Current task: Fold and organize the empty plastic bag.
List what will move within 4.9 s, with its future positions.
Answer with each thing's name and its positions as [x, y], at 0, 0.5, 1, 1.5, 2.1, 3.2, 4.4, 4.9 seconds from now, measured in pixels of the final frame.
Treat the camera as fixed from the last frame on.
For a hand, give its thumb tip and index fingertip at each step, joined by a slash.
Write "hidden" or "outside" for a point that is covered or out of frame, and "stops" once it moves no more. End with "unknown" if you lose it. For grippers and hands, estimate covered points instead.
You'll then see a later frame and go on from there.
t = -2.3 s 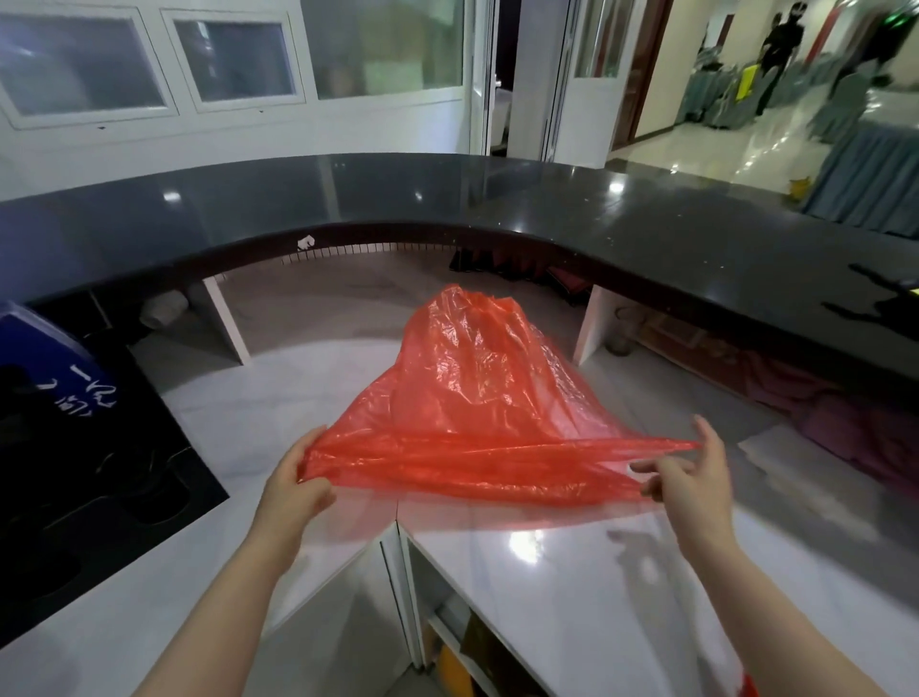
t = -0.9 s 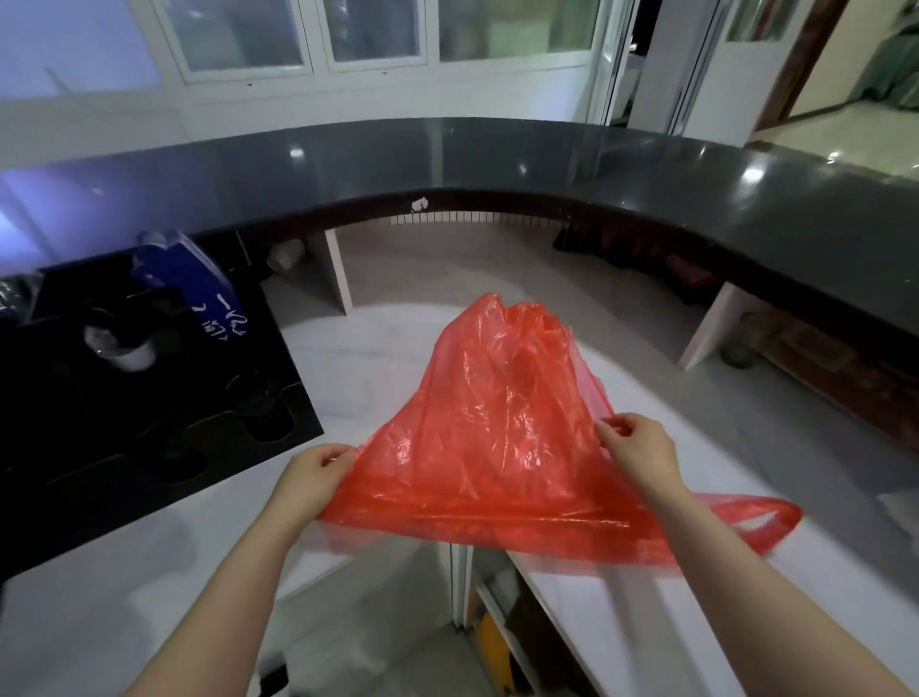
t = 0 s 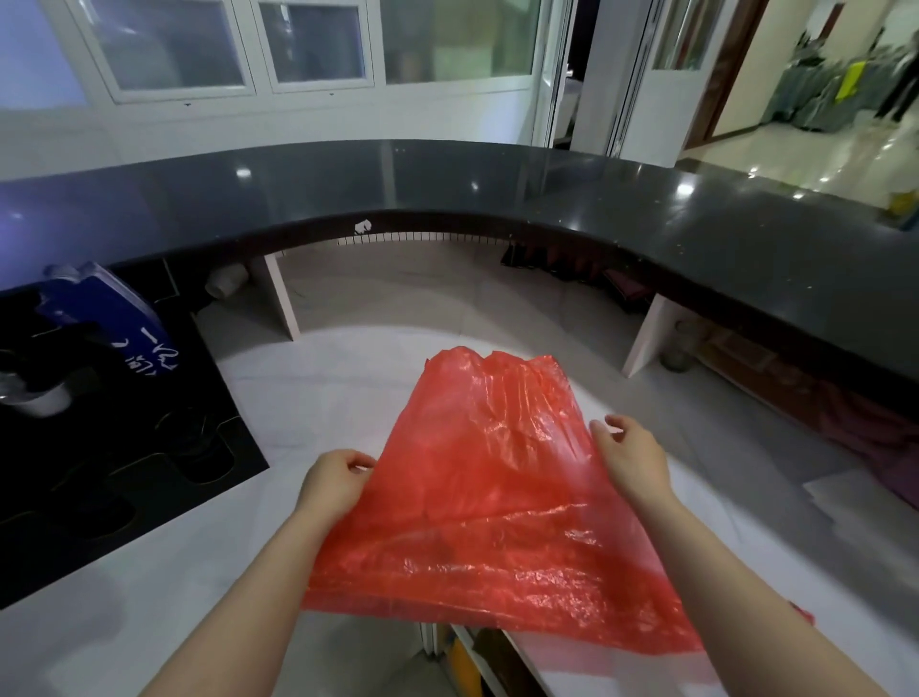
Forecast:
red plastic bag: [488, 503] [477, 525] [470, 544] [474, 563] [479, 535] [508, 486] [503, 515] [498, 511]
left hand: [368, 472]/[377, 469] [298, 473]/[308, 478] [346, 414]/[353, 404] [412, 466]/[420, 456] [305, 411]/[317, 426] [337, 336]/[346, 349] [364, 363]/[352, 347] [483, 435]/[464, 388]
right hand: [595, 421]/[605, 419] [664, 458]/[660, 464] [627, 406]/[626, 404] [567, 450]/[540, 432] [672, 416]/[669, 409] [733, 402]/[729, 396] [721, 428]/[735, 408] [535, 419]/[532, 390]

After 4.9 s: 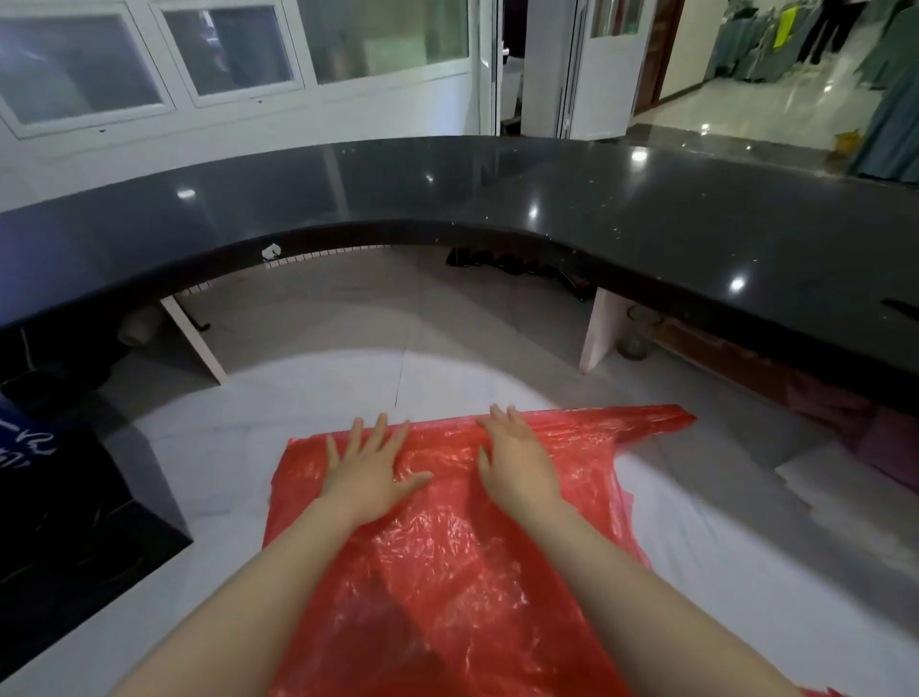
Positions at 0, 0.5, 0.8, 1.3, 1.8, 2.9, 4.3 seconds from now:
red plastic bag: [452, 553] [462, 547] [474, 539] [462, 544] [463, 539] [460, 524] [463, 506]
left hand: [430, 468]/[407, 416] [406, 474]/[382, 419] [398, 451]/[382, 409] [374, 485]/[338, 437] [377, 484]/[343, 433] [351, 588]/[329, 518] [261, 592]/[287, 557]
right hand: [483, 443]/[479, 409] [495, 449]/[511, 409] [588, 430]/[611, 402] [483, 498]/[504, 436] [514, 491]/[535, 442] [516, 617]/[549, 547] outside/[790, 641]

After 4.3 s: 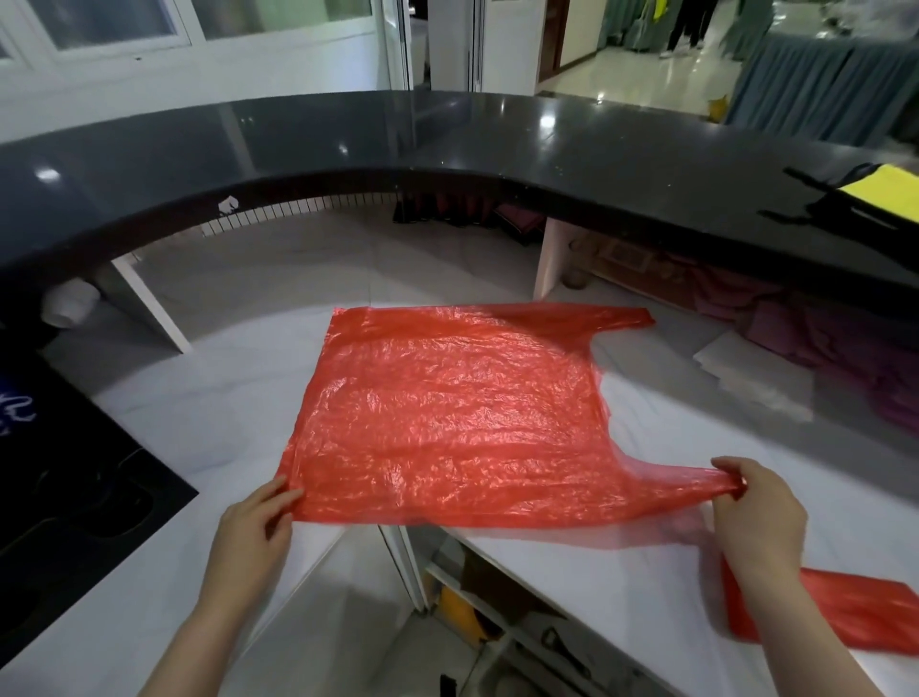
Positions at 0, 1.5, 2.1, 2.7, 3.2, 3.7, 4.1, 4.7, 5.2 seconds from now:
red plastic bag: [459, 414] [478, 398] [471, 395] [465, 437] [462, 444] [468, 450] [459, 445] [458, 438] [462, 438]
left hand: [282, 521]/[301, 488] [293, 508]/[311, 502] [253, 431]/[270, 418] [238, 451]/[252, 437] [293, 499]/[300, 491] [284, 487]/[295, 488] [280, 477]/[286, 466] [281, 462]/[256, 426] [308, 465]/[298, 414]
right hand: [732, 505]/[716, 462] [758, 455]/[754, 440] [633, 460]/[621, 431] [594, 443]/[603, 448] [607, 431]/[616, 439] [616, 435]/[614, 440] [600, 420]/[599, 426] [592, 410]/[605, 389] [581, 406]/[594, 408]

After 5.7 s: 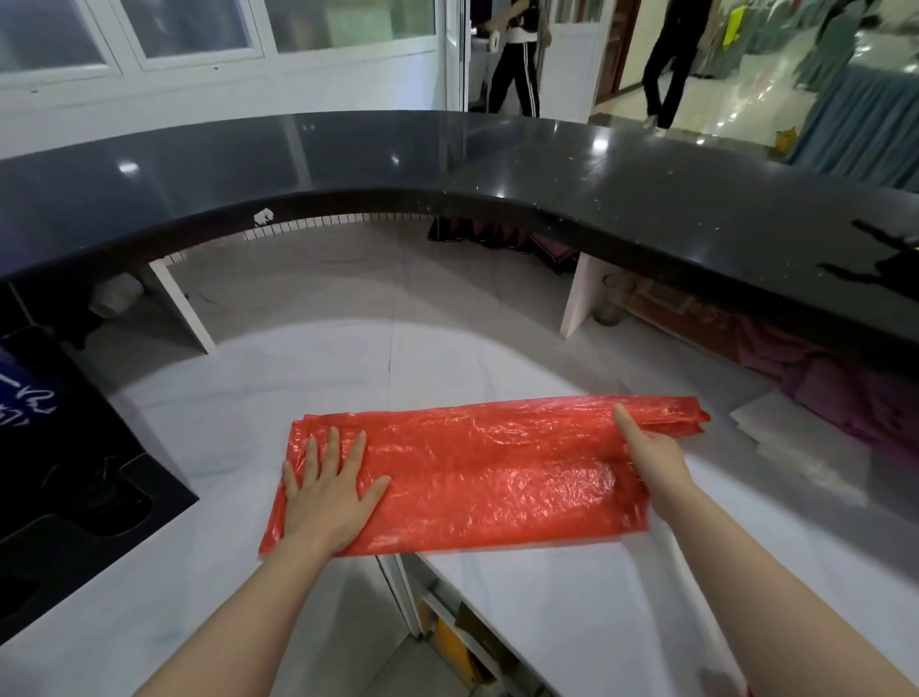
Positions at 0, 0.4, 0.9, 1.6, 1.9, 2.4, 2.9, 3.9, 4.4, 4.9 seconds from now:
red plastic bag: [467, 479] [467, 474] [461, 478] [425, 458] [382, 439] [429, 394] [443, 390] [449, 383] [443, 377] [437, 383]
left hand: [385, 472]/[357, 426] [385, 473]/[356, 426] [387, 476]/[358, 429] [347, 473]/[304, 441] [292, 477]/[247, 466] [335, 483]/[341, 458] [372, 503]/[365, 447] [382, 528]/[384, 474] [382, 533]/[384, 475] [387, 537]/[393, 482]
right hand: [611, 405]/[608, 441] [641, 397]/[641, 401] [525, 461]/[545, 408] [568, 447]/[585, 413] [518, 453]/[526, 424] [461, 470]/[467, 429] [467, 487]/[459, 450] [418, 491]/[397, 458] [405, 478]/[389, 445] [404, 495]/[389, 456]

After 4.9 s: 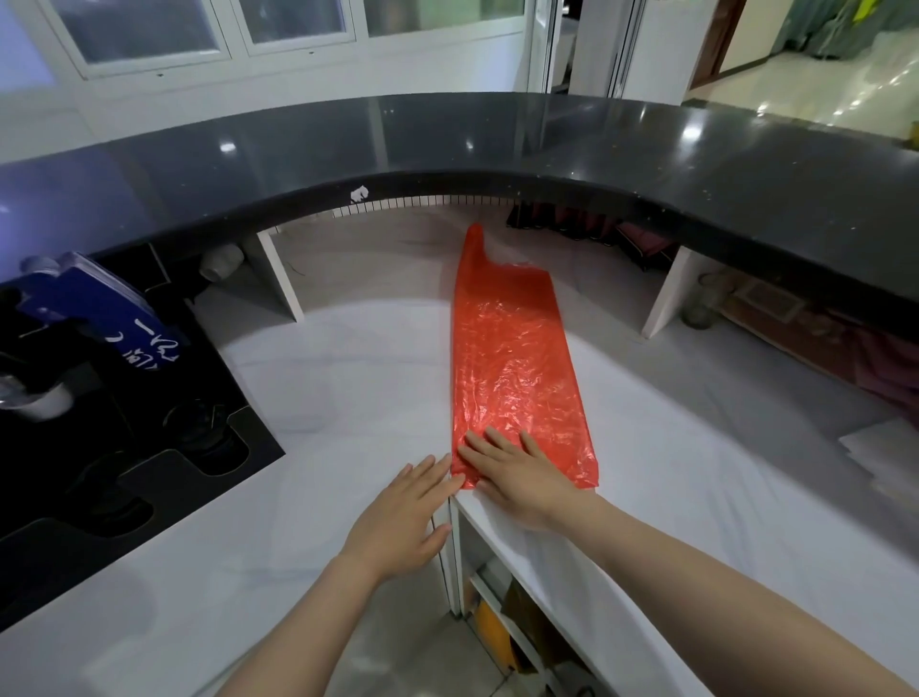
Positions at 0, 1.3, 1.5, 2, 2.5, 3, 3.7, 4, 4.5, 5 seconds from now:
red plastic bag: [514, 371] [508, 394] [511, 390] [505, 391] [510, 391] [508, 394] [502, 399] [503, 398] [494, 400] [488, 405]
left hand: [454, 515]/[463, 463] [455, 497]/[474, 461] [452, 496]/[464, 466] [435, 476]/[436, 476] [444, 472]/[456, 481] [440, 466]/[447, 485] [443, 472]/[443, 484] [440, 469]/[437, 486] [437, 462]/[431, 501] [515, 521]/[512, 460]
right hand: [472, 477]/[460, 438] [575, 520]/[567, 477] [593, 490]/[572, 490] [585, 486]/[591, 504] [586, 486]/[579, 497] [581, 464]/[586, 490] [583, 458]/[580, 464] [577, 452]/[575, 462] stops

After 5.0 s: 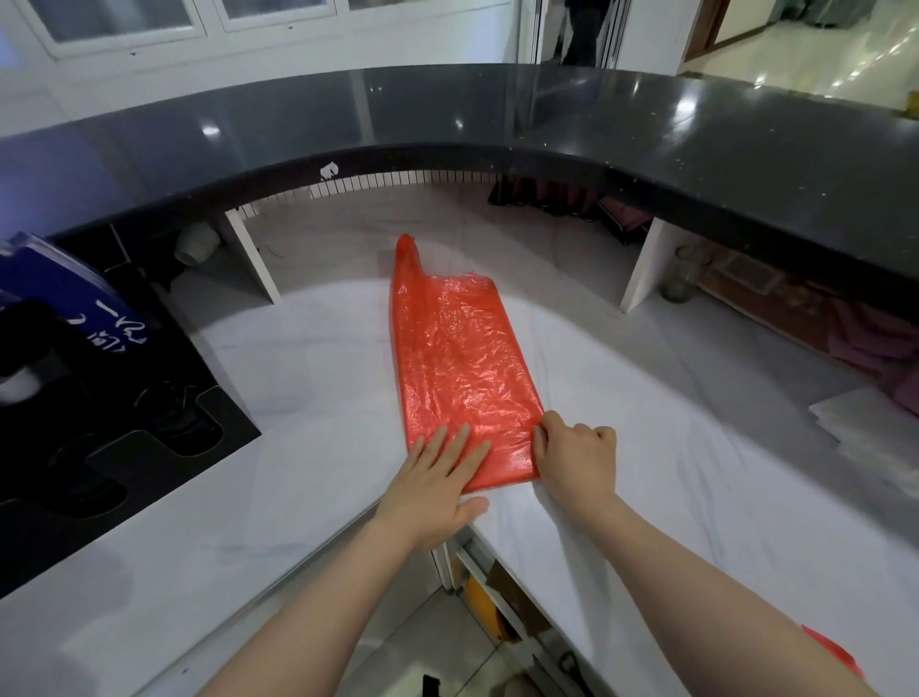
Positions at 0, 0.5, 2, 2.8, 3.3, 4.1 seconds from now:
red plastic bag: [462, 381] [460, 379] [476, 381] [476, 383] [471, 393] [481, 399]
left hand: [488, 493]/[485, 435] [464, 532]/[464, 434] [418, 442]/[414, 406] [429, 474]/[447, 418] [426, 454]/[423, 452] [447, 465]/[466, 415]
right hand: [545, 425]/[549, 436] [493, 474]/[490, 418] [542, 442]/[530, 413] [506, 467]/[505, 415] [543, 439]/[534, 435] [543, 434]/[559, 404]

